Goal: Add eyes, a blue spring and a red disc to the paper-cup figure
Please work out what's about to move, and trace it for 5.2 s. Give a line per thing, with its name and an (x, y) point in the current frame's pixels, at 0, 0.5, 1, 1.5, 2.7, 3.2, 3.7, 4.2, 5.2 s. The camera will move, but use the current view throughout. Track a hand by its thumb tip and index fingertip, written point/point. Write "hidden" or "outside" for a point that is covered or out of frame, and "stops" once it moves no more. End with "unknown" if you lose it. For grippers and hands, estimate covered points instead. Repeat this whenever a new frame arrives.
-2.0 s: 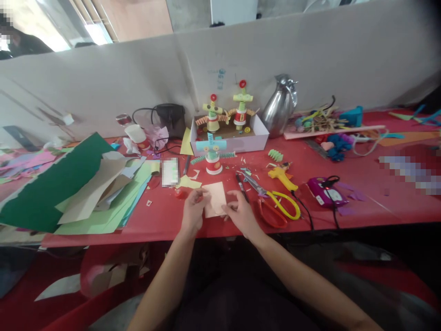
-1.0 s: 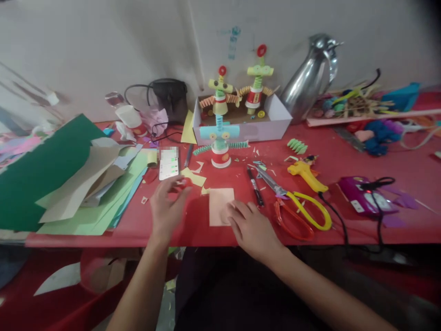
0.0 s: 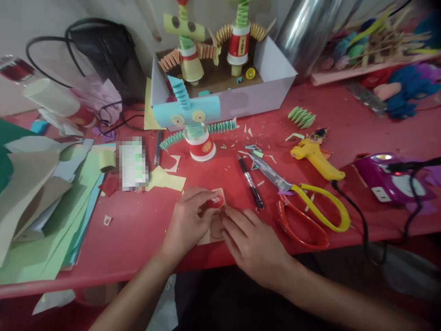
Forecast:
black pen: (251, 182) (251, 182) (251, 182) (251, 182) (253, 195) (253, 206) (253, 230) (255, 228) (282, 204)
right hand: (226, 233)/(219, 217) (218, 200)/(210, 202) (222, 199)/(213, 206) (223, 198)/(214, 200) (238, 197)/(235, 192) (236, 203)/(232, 197) (234, 216)/(229, 211) (235, 217)/(229, 211) (251, 202)/(247, 198)

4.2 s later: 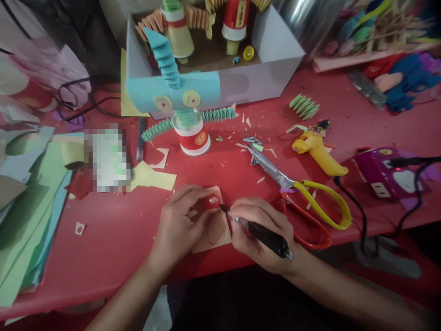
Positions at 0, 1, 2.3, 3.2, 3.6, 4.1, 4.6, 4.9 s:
peach paper card: (214, 224) (213, 225) (207, 225) (205, 219) (205, 221) (207, 221) (213, 227) (216, 231)
small red disc: (212, 201) (212, 202) (207, 209) (207, 203) (211, 201) (213, 202) hidden hidden
black pen: (257, 232) (285, 206) (211, 198) (210, 194) (210, 194) (170, 166) (154, 218) (160, 230)
left hand: (211, 205)/(213, 194) (207, 205)/(213, 193) (243, 260)/(247, 241) (267, 234)/(241, 209) (259, 229)/(233, 205) (261, 230)/(230, 204) (259, 231)/(238, 213) (254, 233)/(239, 214)
right hand: (236, 222)/(230, 218) (255, 206)/(251, 202) (213, 200)/(212, 210) (210, 200)/(209, 206) (207, 201)/(208, 204) (157, 191)/(178, 199) (157, 238)/(183, 228) (167, 244)/(187, 235)

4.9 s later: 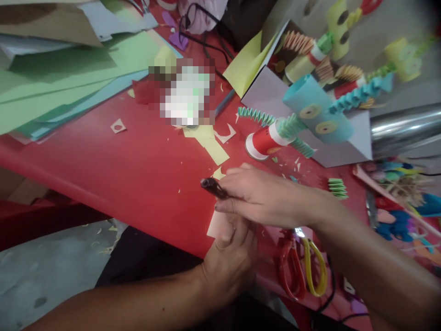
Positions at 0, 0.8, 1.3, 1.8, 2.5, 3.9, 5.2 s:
peach paper card: (220, 222) (222, 219) (220, 221) (223, 218) (226, 210) (226, 209) (223, 211)
black pen: (215, 188) (222, 184) (213, 188) (221, 178) (267, 166) (281, 173) (248, 182)
left hand: (257, 248)/(253, 224) (257, 247)/(254, 221) (257, 248)/(255, 224) (256, 246)/(256, 218) (251, 242)/(257, 211) (249, 242)/(256, 211) (258, 245)/(254, 224)
right hand: (213, 204)/(232, 210) (216, 202)/(234, 207) (210, 205)/(230, 211) (212, 195)/(232, 202) (249, 176)/(251, 186) (262, 178)/(261, 189) (234, 192)/(238, 200)

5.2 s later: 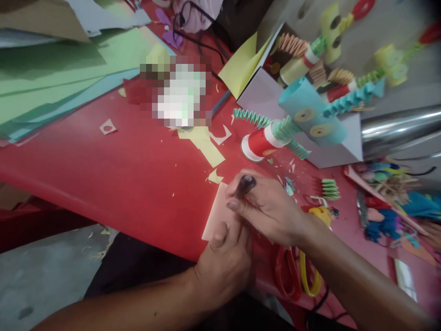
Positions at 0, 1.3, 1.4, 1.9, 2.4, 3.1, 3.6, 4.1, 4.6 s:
peach paper card: (219, 214) (230, 222) (230, 221) (229, 221) (230, 223) (231, 222) (231, 219) (233, 216) (228, 214)
small red disc: hidden (244, 203) (244, 203) (247, 199) (246, 201) (246, 203) (248, 203) (237, 165) (225, 127)
black pen: (244, 187) (266, 200) (269, 202) (301, 275) (291, 259) (305, 247) (255, 249) (251, 251) (275, 240)
left hand: (253, 248)/(250, 226) (242, 200)/(247, 198) (246, 200)/(248, 199) (249, 203)/(255, 202) (249, 202)/(254, 203) (249, 202)/(254, 202) (251, 204)/(254, 199) (221, 116)/(223, 101) (224, 208)/(225, 180)
right hand: (230, 197)/(233, 205) (252, 202)/(251, 209) (253, 202)/(253, 206) (261, 254)/(266, 242) (258, 236)/(257, 230) (273, 226)/(268, 223) (238, 256)/(232, 239) (240, 261)/(225, 239) (271, 237)/(259, 214)

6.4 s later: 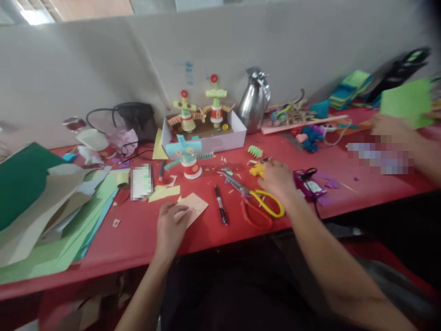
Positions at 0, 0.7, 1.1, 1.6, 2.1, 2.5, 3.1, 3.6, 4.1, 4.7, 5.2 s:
peach paper card: (192, 208) (192, 209) (189, 211) (191, 210) (191, 211) (192, 209) (191, 208) (192, 208) (190, 206) (191, 209) (181, 212)
yellow hot glue gun: (259, 170) (246, 195) (215, 207) (216, 202) (214, 202) (212, 199) (230, 194) (256, 171) (258, 177) stops
left hand: (188, 212)/(187, 211) (187, 215)/(191, 215) (186, 217)/(191, 214) (187, 217)/(191, 215) (187, 217)/(192, 215) (187, 217)/(191, 215) (193, 220)/(194, 213) (193, 220)/(199, 215) (193, 220)/(202, 212) (190, 219)/(194, 216) (179, 214)/(177, 216)
right hand: (256, 179)/(257, 172) (242, 206)/(242, 209) (210, 216)/(217, 226) (209, 212)/(222, 223) (209, 210)/(220, 218) (207, 208)/(220, 218) (224, 202)/(239, 214) (253, 176)/(260, 172) (209, 221)/(203, 211) (206, 221)/(205, 220) (200, 216)/(200, 197)

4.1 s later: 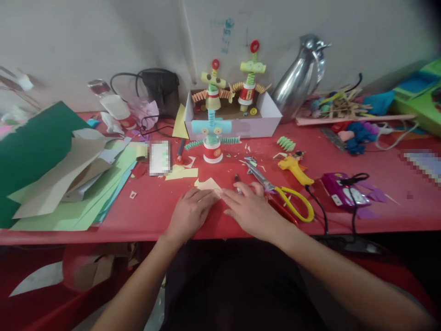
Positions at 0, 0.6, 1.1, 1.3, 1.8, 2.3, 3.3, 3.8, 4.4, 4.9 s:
peach paper card: (209, 188) (210, 191) (200, 193) (204, 201) (206, 216) (208, 186) (196, 187) (186, 180) (183, 190) (197, 190)
red-handled scissors: (272, 200) (272, 200) (272, 200) (272, 200) (272, 200) (272, 200) (272, 200) (289, 197) (280, 214) (267, 188)
yellow-handled scissors: (276, 188) (276, 188) (276, 188) (276, 188) (276, 188) (276, 188) (275, 190) (284, 182) (284, 202) (275, 180)
left hand: (211, 203)/(220, 197) (207, 202)/(212, 199) (199, 195)/(195, 196) (202, 203)/(201, 198) (208, 210)/(209, 205) (199, 207)/(192, 192) (209, 195)/(205, 195) (199, 185)/(194, 183) (200, 196)/(194, 196) (208, 198)/(207, 197)
right hand: (228, 208)/(222, 196) (225, 207)/(223, 205) (221, 200)/(223, 181) (211, 198)/(211, 195) (214, 205)/(218, 207) (226, 191)/(226, 193) (281, 206)/(276, 191) (278, 202)/(279, 177) (282, 210)/(283, 194) (272, 192)/(273, 181)

